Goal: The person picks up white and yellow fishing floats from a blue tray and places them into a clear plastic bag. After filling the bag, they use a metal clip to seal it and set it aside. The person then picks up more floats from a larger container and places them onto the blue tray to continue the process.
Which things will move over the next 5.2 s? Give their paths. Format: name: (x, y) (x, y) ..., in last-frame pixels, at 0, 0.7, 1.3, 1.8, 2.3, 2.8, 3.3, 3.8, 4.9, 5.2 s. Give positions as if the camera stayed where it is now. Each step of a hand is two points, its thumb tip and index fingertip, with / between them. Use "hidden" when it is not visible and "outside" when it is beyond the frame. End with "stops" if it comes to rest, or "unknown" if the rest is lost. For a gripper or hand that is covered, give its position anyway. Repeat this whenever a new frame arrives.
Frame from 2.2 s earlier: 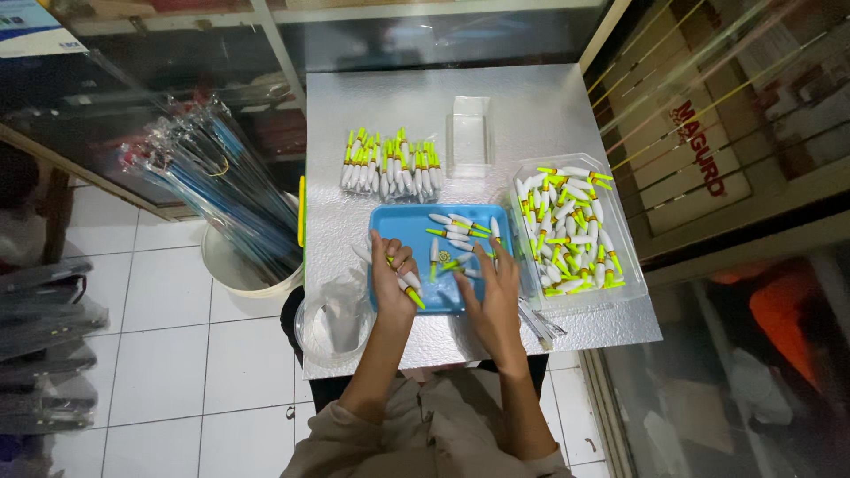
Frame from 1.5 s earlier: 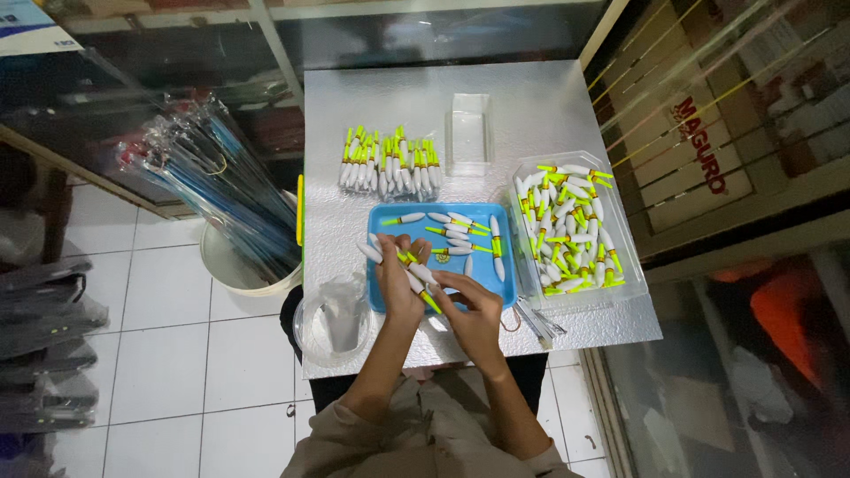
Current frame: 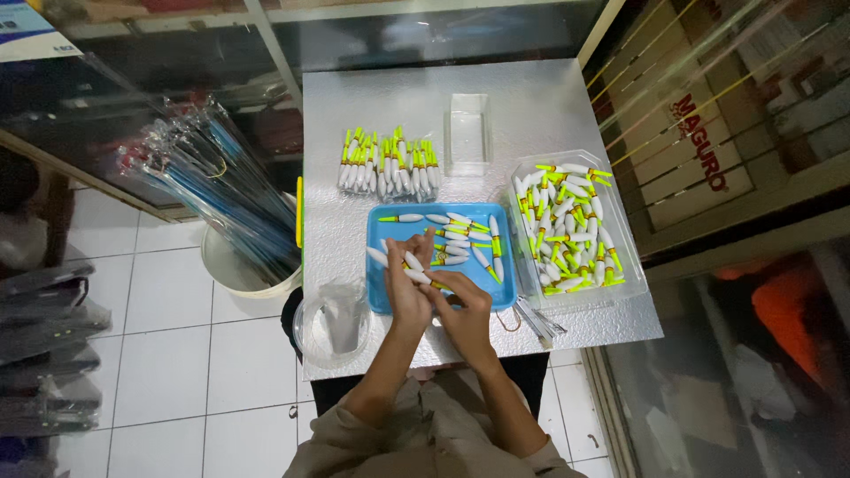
small bunch of white and yellow floats: (409, 266) (416, 247) hidden hidden hidden hidden hidden hidden hidden hidden
handful of white and yellow floats: hidden hidden hidden (553, 215) (560, 213) (583, 213) (557, 182) (482, 224) (401, 283) (406, 284)
left hand: (389, 234)/(405, 251) (438, 248)/(433, 244) (497, 279)/(474, 239) (586, 251)/(572, 192) (586, 239)/(579, 208) (597, 223)/(605, 209) (572, 187)/(570, 183) (492, 220)/(490, 219) (361, 243)/(374, 242) (358, 244)/(372, 244)
right hand: (422, 285)/(424, 273) (482, 262)/(496, 237) (598, 279)/(613, 265) (607, 255)/(610, 242) (608, 250)/(610, 242) (613, 252)/(611, 244) (612, 254)/(609, 246) (552, 240)/(551, 215) (420, 297)/(423, 273) (415, 294)/(422, 279)

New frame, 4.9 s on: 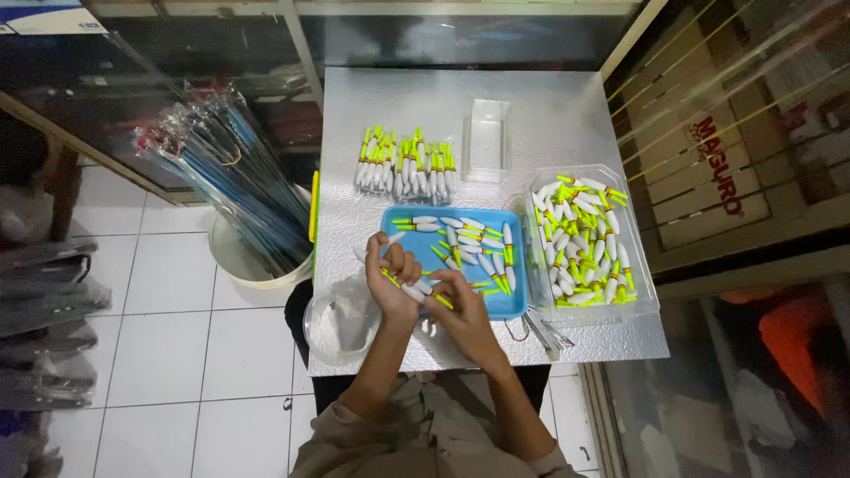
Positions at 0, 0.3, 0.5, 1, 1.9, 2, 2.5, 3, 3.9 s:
handful of white and yellow floats: (410, 284) (415, 285) (444, 284) (472, 278) hidden hidden hidden hidden hidden
left hand: (373, 241)/(386, 241) (370, 243)/(384, 243) (369, 238)/(383, 237) (421, 236)/(437, 250) (584, 239)/(575, 223) (568, 237)/(563, 218) (468, 273)/(467, 269) (460, 321)/(464, 318) (357, 302)/(348, 277)
right hand: (428, 300)/(433, 276) (423, 296)/(431, 281) (456, 296)/(464, 283) (492, 300)/(499, 279) (548, 338)/(544, 330) (524, 326)/(515, 319) (490, 297)/(488, 292) (569, 283)/(571, 274) (352, 292)/(351, 283)

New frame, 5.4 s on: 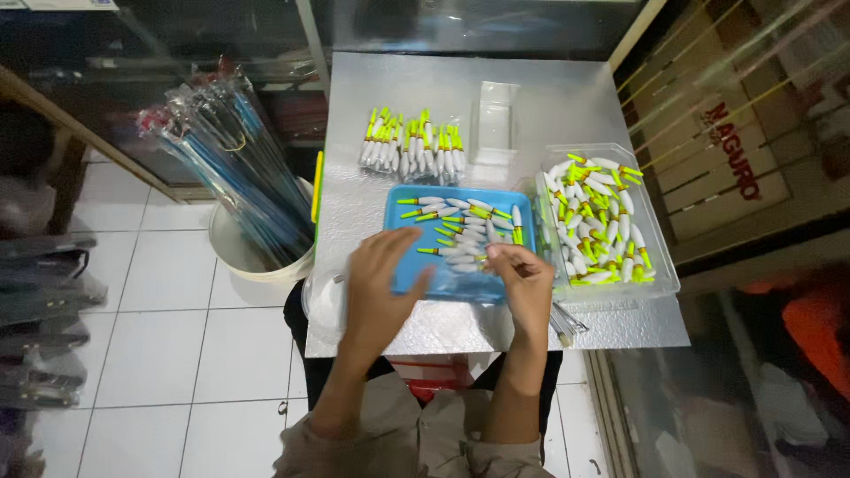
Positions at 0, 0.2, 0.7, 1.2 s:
left hand: (434, 268)/(423, 236) (481, 265)/(483, 253) (463, 257)/(463, 252) (473, 276)/(475, 269)
right hand: (486, 249)/(487, 245) (490, 263)/(491, 258) (478, 269)/(489, 263) (467, 271)/(470, 265)

